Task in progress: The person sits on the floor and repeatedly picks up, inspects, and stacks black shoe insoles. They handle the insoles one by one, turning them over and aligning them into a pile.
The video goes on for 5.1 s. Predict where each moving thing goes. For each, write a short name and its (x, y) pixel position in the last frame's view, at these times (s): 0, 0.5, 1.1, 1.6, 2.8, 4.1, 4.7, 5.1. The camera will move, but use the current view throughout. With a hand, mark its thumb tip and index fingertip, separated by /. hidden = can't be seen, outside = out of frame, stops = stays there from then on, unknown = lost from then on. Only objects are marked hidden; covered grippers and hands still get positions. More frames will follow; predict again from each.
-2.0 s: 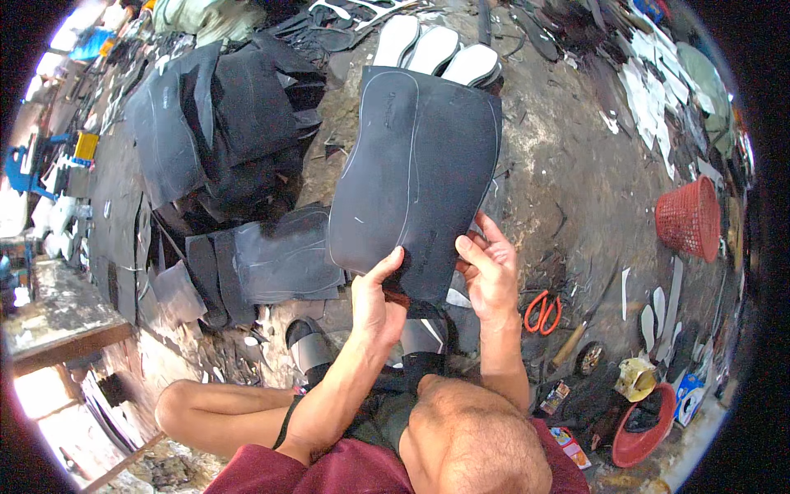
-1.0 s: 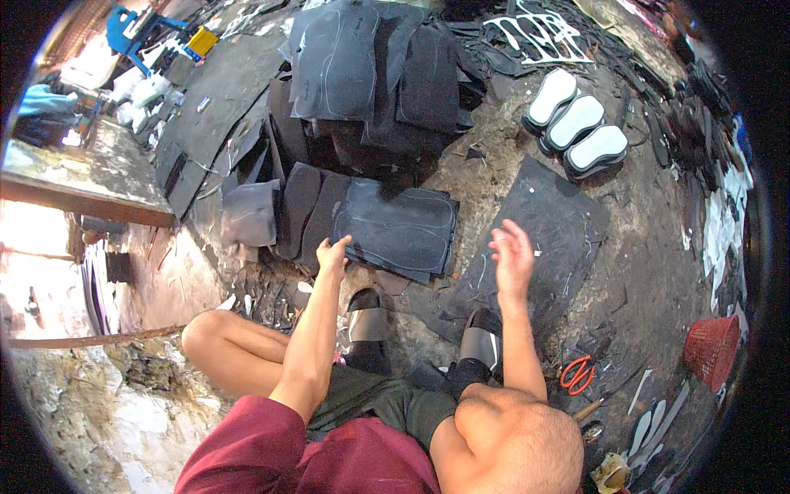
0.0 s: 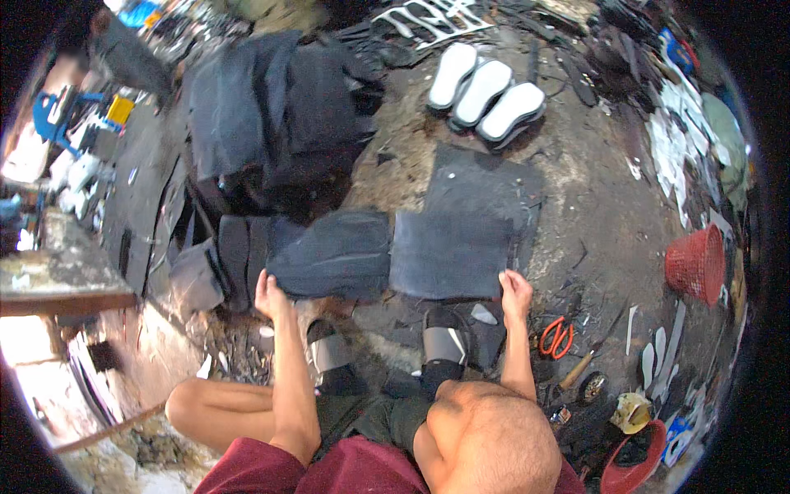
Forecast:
wide black rubber sheet: (451, 254) (469, 252) stops
scuffed black and white insole: hidden hidden (554, 146) (534, 199) (535, 258) (342, 229) (342, 229) (477, 275)
black and white insole: hidden hidden (551, 135) (538, 185) (535, 243) (599, 226) (599, 285) (585, 292)
black and white insole: (511, 111) (520, 113) (563, 142) (554, 191) (585, 167) stops
black and white insole: hidden hidden hidden (558, 180) (596, 162) hidden hidden hidden
left hand: (272, 275)/(265, 267) (420, 217)/(419, 198) (481, 139)/(486, 110) (545, 221)/(536, 199) (526, 297)/(523, 267) (430, 278)/(411, 267) (411, 221)/(390, 188) (421, 307)/(441, 284)
right hand: (503, 272)/(504, 267) (477, 143)/(494, 110) (547, 174)/(560, 149) (555, 227)/(569, 198) (509, 308)/(542, 273) (627, 279)/(632, 271) (569, 307)/(582, 288) (524, 294)/(543, 252)

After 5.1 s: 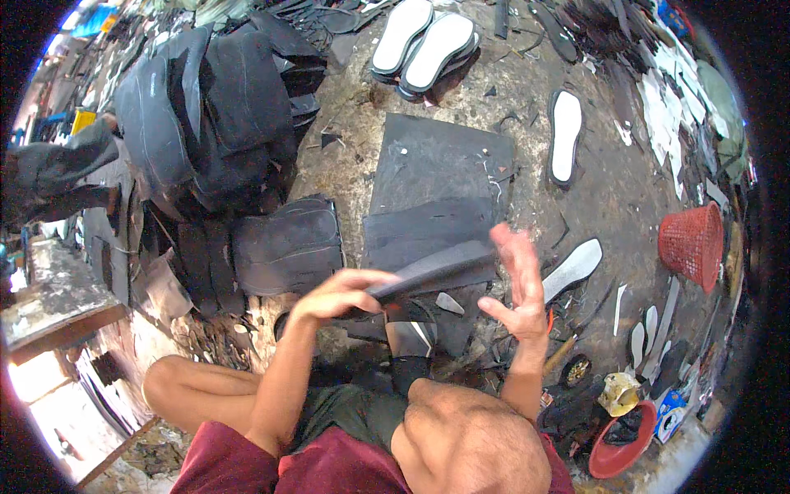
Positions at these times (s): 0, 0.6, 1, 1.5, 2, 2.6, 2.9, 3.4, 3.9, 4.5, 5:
wide black rubber sheet: (427, 235) (473, 250) (480, 250) (440, 258) (440, 258) (440, 258) (446, 255) (471, 190) (453, 189) (447, 211) (436, 212)
scuffed black and white insole: (434, 268) (583, 229) (587, 229) (453, 225) (444, 223) (443, 221) (453, 219) hidden hidden (414, 232) (441, 247)
left hand: (373, 307)/(396, 279) (425, 266)/(430, 242) (451, 253)/(446, 242) (383, 218)/(369, 211) (393, 219)/(379, 212) (392, 219)/(375, 212) (397, 221)/(403, 186) (442, 303)/(455, 238) (415, 259)/(358, 220) (464, 330)/(381, 246) (414, 273)/(428, 235)
right hand: (488, 292)/(511, 242) (615, 283)/(636, 279) (618, 281)/(639, 275) (513, 232)/(523, 215) (497, 232)/(509, 219) (499, 242)/(516, 225) (498, 243)/(512, 229) (468, 231)/(490, 215) (491, 241)/(497, 208) (446, 268)/(471, 224) (575, 233)/(615, 240)

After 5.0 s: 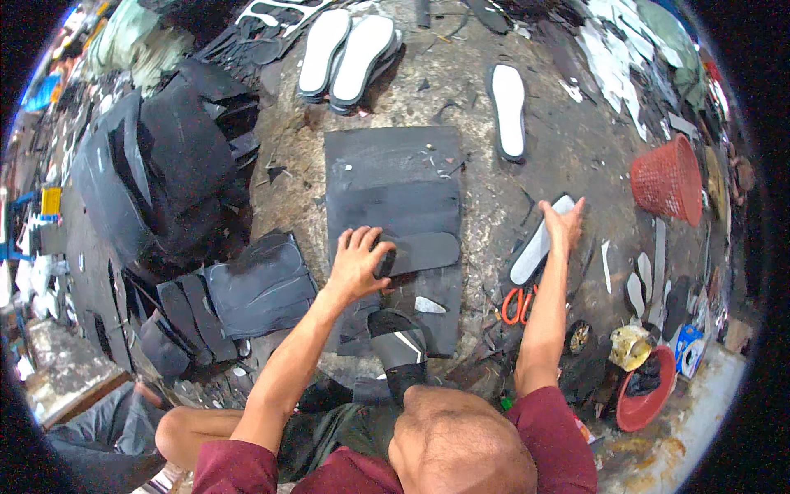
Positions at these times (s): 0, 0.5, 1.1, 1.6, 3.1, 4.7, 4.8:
wide black rubber sheet: (395, 220) (399, 246) (399, 246) (399, 246) (367, 303) (113, 197) (113, 197)
dark grey rubber sheet: (259, 288) (259, 288) (259, 288) (259, 288) (259, 288) (163, 330) (168, 320)
black and white insole: (539, 242) (402, 215) (396, 220) (396, 221) (367, 242) hidden hidden
left hand: (387, 285)/(391, 244) (345, 225)/(341, 222) (342, 231)/(333, 223) (341, 231)/(333, 222) (353, 315)/(334, 259) (210, 338)/(212, 331) (220, 325)/(219, 321)
right hand: (541, 204)/(585, 200) (462, 215)/(475, 193) (454, 217)/(463, 198) (451, 219)/(461, 201) (408, 291)/(427, 278) (409, 218)/(413, 195) (394, 227)/(397, 204)

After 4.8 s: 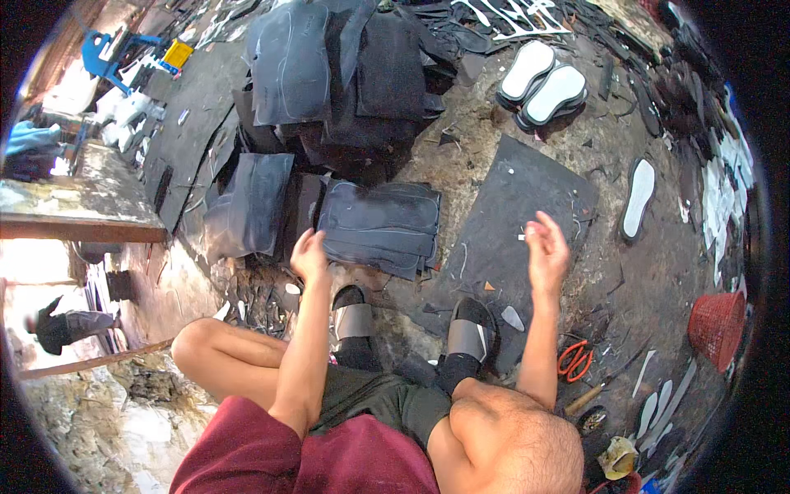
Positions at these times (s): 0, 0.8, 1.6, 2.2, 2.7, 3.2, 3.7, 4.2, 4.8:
black and white insole: (638, 199) (638, 199) (580, 208) (554, 239) (644, 302) (638, 302) stops
black and white insole: hidden hidden (572, 212) (524, 239) (501, 224) (631, 279) (644, 313) (636, 300) (648, 322)
narrow black rubber strip: hidden (485, 220) (515, 222) (515, 222) (515, 222) (500, 229) (504, 236) (513, 186) (539, 245)
left hand: (315, 229)/(312, 227) (507, 275)/(510, 252) (532, 261)/(519, 225) (491, 270)/(516, 246) (460, 239)/(473, 211) (455, 223)/(461, 198) (440, 222)/(442, 201) (479, 226)/(472, 214) (507, 245)/(496, 221)
right hand: (536, 231)/(545, 215) (511, 236)/(511, 238) (575, 249)/(592, 231) (569, 299)/(563, 264) (626, 336)/(653, 315) (663, 316)/(680, 313) (671, 354)/(683, 359) (668, 346)/(680, 348) (671, 368)/(681, 374)

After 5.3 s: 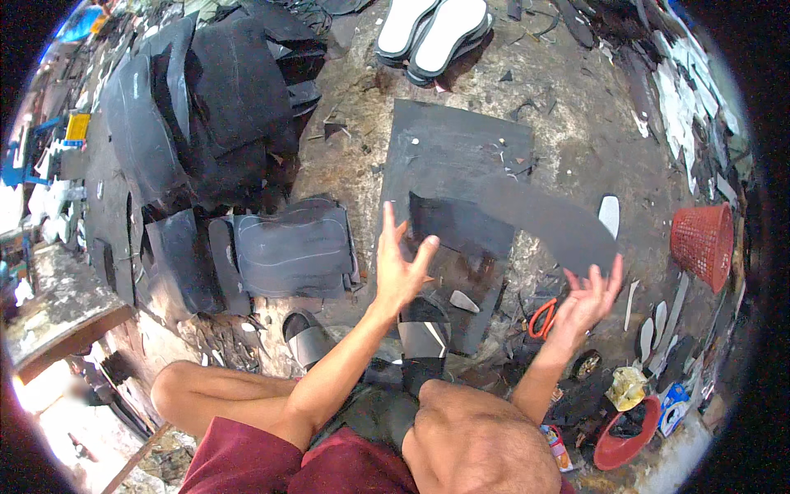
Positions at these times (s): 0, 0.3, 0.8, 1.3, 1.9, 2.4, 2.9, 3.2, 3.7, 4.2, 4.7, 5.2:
black and white insole: (552, 224) (463, 225) (445, 227) (445, 229) (466, 239) hidden hidden hidden hidden hidden hidden hidden
narrow black rubber strip: (459, 226) (459, 226) (459, 226) (459, 226) (471, 231) (464, 214) (451, 244) (397, 286) hidden hidden hidden hidden
rectangular black rubber sheet: hidden hidden hidden hidden hidden hidden hidden hidden (301, 244) (351, 242) (452, 231) (477, 233)
left hand: (430, 241)/(382, 205) (384, 223)/(367, 213) (381, 221)/(373, 215) (381, 220)/(373, 214) (413, 238)/(420, 214) (442, 277)/(437, 247) (427, 341)/(417, 271) (372, 353)/(377, 320) (264, 265)/(247, 268) (391, 279)/(386, 265) (381, 250)/(350, 232) (425, 246)/(415, 226)
right hand: (593, 267)/(617, 254) (516, 250)/(535, 230) (497, 247)/(514, 228) (498, 249)/(512, 236) (475, 264)/(487, 258) (488, 242)/(492, 204) (532, 229)/(521, 198) (457, 184)/(455, 176) (384, 227)/(390, 204) (383, 238)/(382, 218) (507, 242)/(522, 219) (595, 200)/(624, 198)

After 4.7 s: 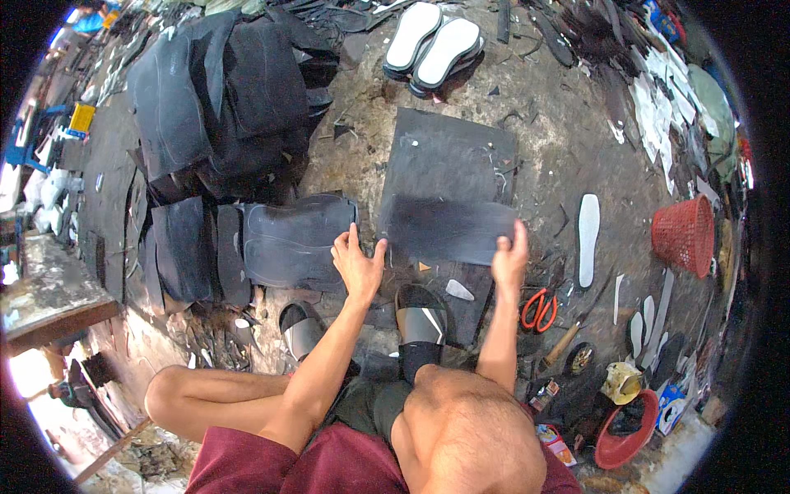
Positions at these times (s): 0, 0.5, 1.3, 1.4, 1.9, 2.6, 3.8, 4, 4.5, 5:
black and white insole: (588, 240) (590, 215) (529, 217) (501, 221) (456, 225) (443, 229) hidden hidden hidden (467, 203)
rectangular black rubber sheet: (448, 231) (472, 228) (453, 231) (452, 235) (444, 236) (444, 236) (399, 265) (405, 275) (431, 235) (444, 269)
left hand: (384, 243)/(355, 226) (424, 240)/(416, 221) (414, 221)/(385, 189) (409, 222)/(376, 191) (400, 224)/(391, 217) (386, 223)/(380, 215) (334, 175)/(362, 187) (347, 150)/(376, 177) (390, 245)/(400, 182) (436, 291)/(436, 235)
right hand: (499, 239)/(512, 218) (578, 203)/(606, 201) (580, 235)/(601, 211) (549, 242)/(568, 220) (506, 238)/(523, 219) (493, 239)/(505, 228) (456, 352)/(450, 309) (445, 232)/(461, 184) (473, 215)/(501, 201) (483, 235)/(505, 224)

